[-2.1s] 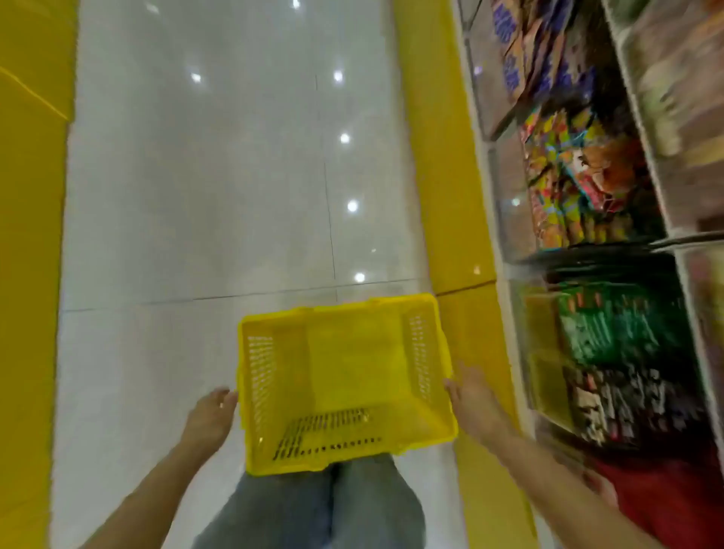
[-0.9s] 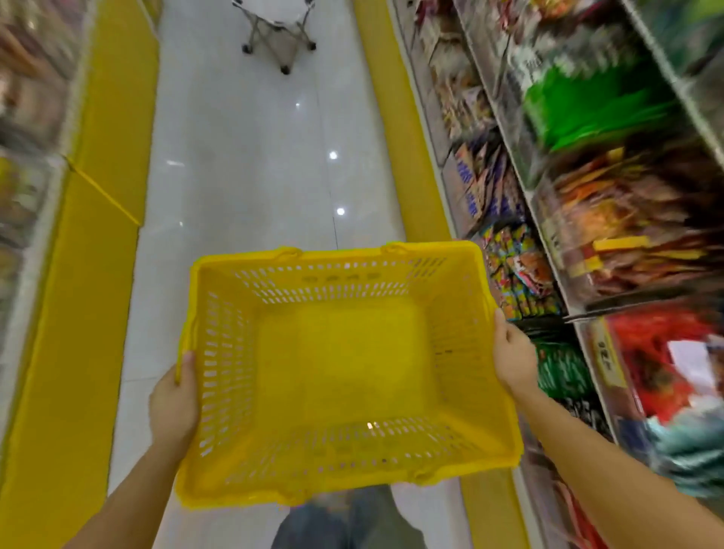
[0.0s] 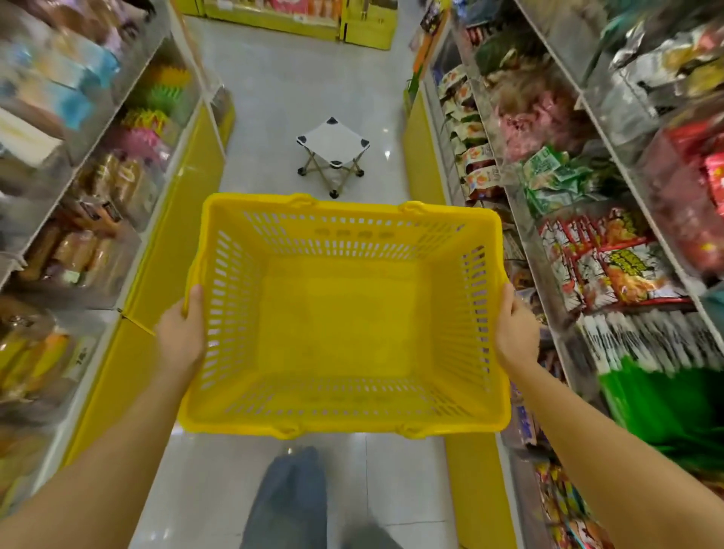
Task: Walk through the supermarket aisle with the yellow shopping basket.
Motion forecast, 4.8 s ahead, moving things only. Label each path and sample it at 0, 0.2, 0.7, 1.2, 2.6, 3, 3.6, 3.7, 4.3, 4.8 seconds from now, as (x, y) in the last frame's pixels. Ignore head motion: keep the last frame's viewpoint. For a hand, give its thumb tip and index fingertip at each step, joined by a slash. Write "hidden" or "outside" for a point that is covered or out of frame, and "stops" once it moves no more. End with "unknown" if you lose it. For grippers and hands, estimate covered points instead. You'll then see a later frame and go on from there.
yellow plastic shopping basket: (347, 317) (339, 263) (353, 159) (342, 101) (390, 75) (385, 71) (373, 69) (374, 73) (367, 127) (366, 151)
left hand: (193, 284)/(205, 316) (206, 206)/(209, 244) (257, 95)/(257, 117) (262, 32)/(264, 60) outside/(362, 8) outside/(366, 4) outside/(348, 5) (351, 1)/(346, 14) (343, 66)/(339, 74) (346, 89)/(342, 93)
right hand: (507, 284)/(488, 308) (489, 243)/(477, 272) (470, 131)/(460, 158) (435, 60)/(428, 89) (451, 47)/(447, 69) (439, 42)/(434, 64) (418, 26)/(411, 43) (417, 28)/(410, 40) (408, 101)/(405, 111) (403, 128)/(400, 138)

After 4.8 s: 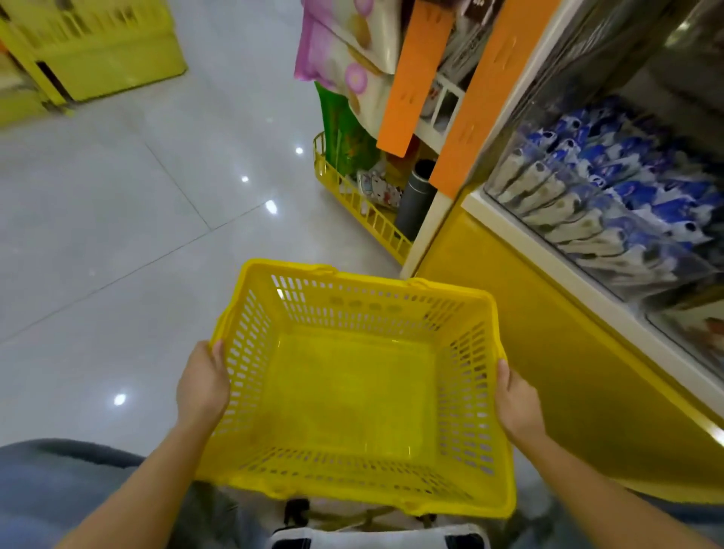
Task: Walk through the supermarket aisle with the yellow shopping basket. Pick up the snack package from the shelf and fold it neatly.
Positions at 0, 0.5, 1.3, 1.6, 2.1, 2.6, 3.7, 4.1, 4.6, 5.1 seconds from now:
yellow plastic shopping basket: (360, 387) (358, 395) (365, 370) stops
blue and white cookie packet: hidden hidden (539, 156) (545, 149) (549, 200) (426, 306) (423, 286) (423, 307) (418, 269) (424, 275)
left hand: (218, 341)/(218, 360) (301, 296)/(292, 278) (540, 162)/(553, 153) (551, 158)/(559, 149) (539, 184)/(541, 175) (424, 306)/(425, 290) (400, 258)/(411, 259) (419, 273)/(423, 285) (396, 263)/(405, 279) (419, 269)/(420, 257)
right hand: (502, 362)/(497, 380) (507, 353)/(524, 339) (553, 124)/(553, 122) (552, 116)/(545, 125) (607, 161)/(597, 164) (439, 278)/(440, 278) (419, 316)/(420, 279) (424, 278)/(425, 277) (433, 279)/(430, 279) (431, 268)/(431, 256)

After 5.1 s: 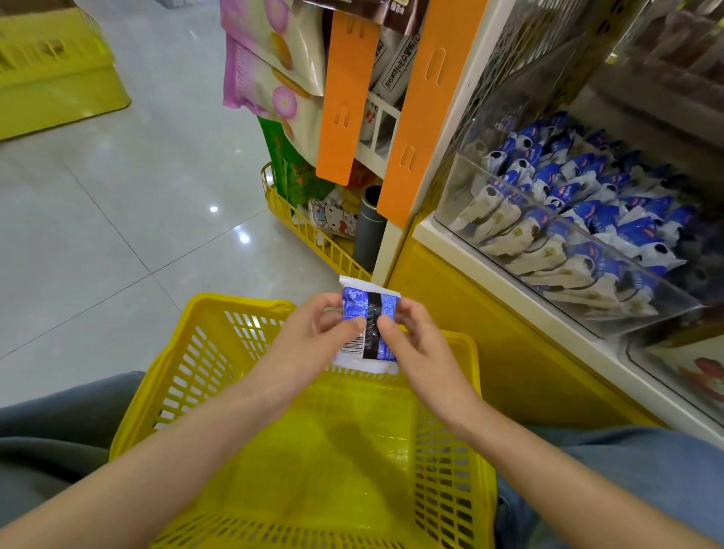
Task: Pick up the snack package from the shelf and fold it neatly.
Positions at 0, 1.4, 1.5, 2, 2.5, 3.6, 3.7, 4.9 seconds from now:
blue and white cookie packet: (369, 325) (365, 328) (353, 320) (377, 319) (576, 97) (482, 176) hidden hidden
left hand: (362, 319)/(363, 302) (343, 308)/(348, 318) (336, 293)/(355, 302) (372, 318)/(388, 303) (492, 156)/(504, 122) (482, 204)/(495, 180) (482, 204)/(496, 178) (412, 304)/(424, 286)
right hand: (376, 316)/(376, 300) (358, 333)/(372, 305) (365, 327)/(363, 299) (392, 316)/(383, 310) (596, 82)/(589, 105) (480, 164)/(482, 148) (469, 168)/(479, 156) (453, 304)/(464, 266)

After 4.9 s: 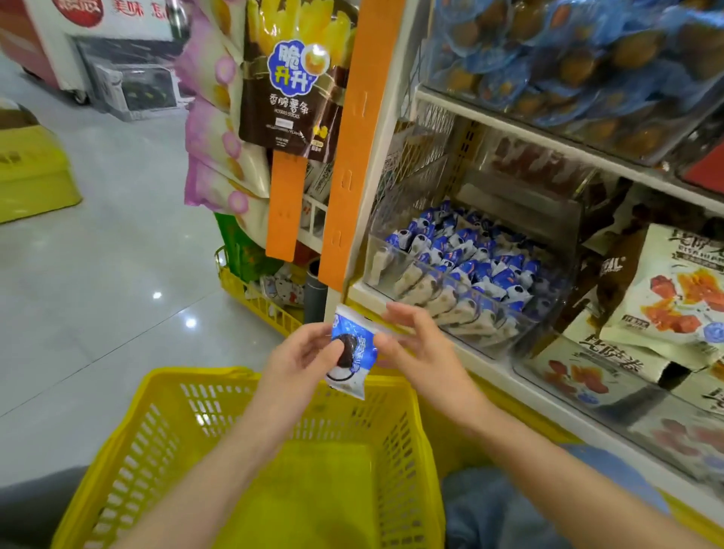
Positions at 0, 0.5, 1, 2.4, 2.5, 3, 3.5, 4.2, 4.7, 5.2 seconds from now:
yellow plastic shopping basket: (266, 481) (289, 518) (298, 490) (277, 458) stops
blue and white cookie packet: (352, 352) (260, 415) (248, 402) (348, 386) (353, 382) (360, 350) (356, 364) (359, 328) (339, 326) (353, 349)
left hand: (342, 342)/(348, 327) (115, 450)/(96, 446) (164, 371)/(154, 379) (338, 343)/(333, 356) (344, 340)/(343, 353) (342, 341)/(347, 326) (339, 340)/(336, 352) (327, 327)/(336, 346) (332, 322)/(342, 315) (358, 352)/(344, 333)
right hand: (369, 337)/(374, 310) (262, 402)/(261, 407) (251, 389)/(248, 392) (339, 344)/(344, 348) (345, 342)/(349, 347) (373, 360)/(375, 339) (346, 357)/(351, 343) (371, 315)/(368, 314) (359, 321)/(365, 306) (357, 337)/(354, 339)

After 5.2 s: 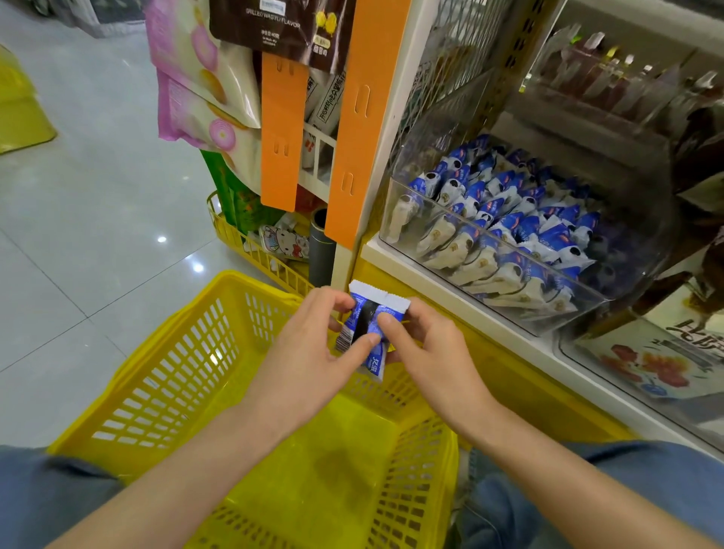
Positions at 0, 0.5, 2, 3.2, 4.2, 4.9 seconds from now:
blue and white cookie packet: (371, 327) (358, 341) (356, 304) (387, 189) (420, 253) (439, 217)
blue and white cookie packet: hidden hidden hidden hidden (414, 323) (369, 242)
left hand: (377, 333)/(359, 308) (345, 317)/(353, 315) (351, 297)/(369, 282) (380, 194)/(383, 194) (419, 259)/(423, 254) (375, 225)/(357, 211)
right hand: (376, 314)/(372, 314) (361, 327)/(356, 316) (370, 315)/(368, 294) (450, 207)/(447, 209) (425, 250)/(423, 257) (431, 204)/(466, 208)

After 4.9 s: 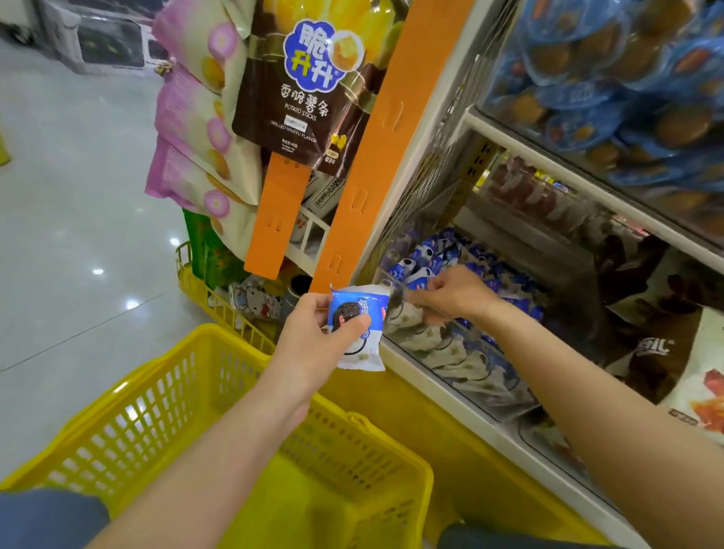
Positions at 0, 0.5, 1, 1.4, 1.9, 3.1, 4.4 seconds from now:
blue and white cookie packet: (358, 327) (363, 335) (370, 394) (368, 417) (371, 389) (361, 365) (371, 396)
left hand: (365, 313)/(348, 297) (363, 317)/(353, 302) (379, 349)/(378, 364) (372, 362)/(371, 383) (358, 362)/(366, 358) (343, 338)/(375, 361) (364, 383)/(367, 357)
right hand: (409, 290)/(441, 299) (433, 265)/(424, 260) (381, 364)/(385, 366) (375, 374)/(378, 375) (377, 416)/(380, 372) (374, 394)/(378, 391) (352, 389)/(377, 366)

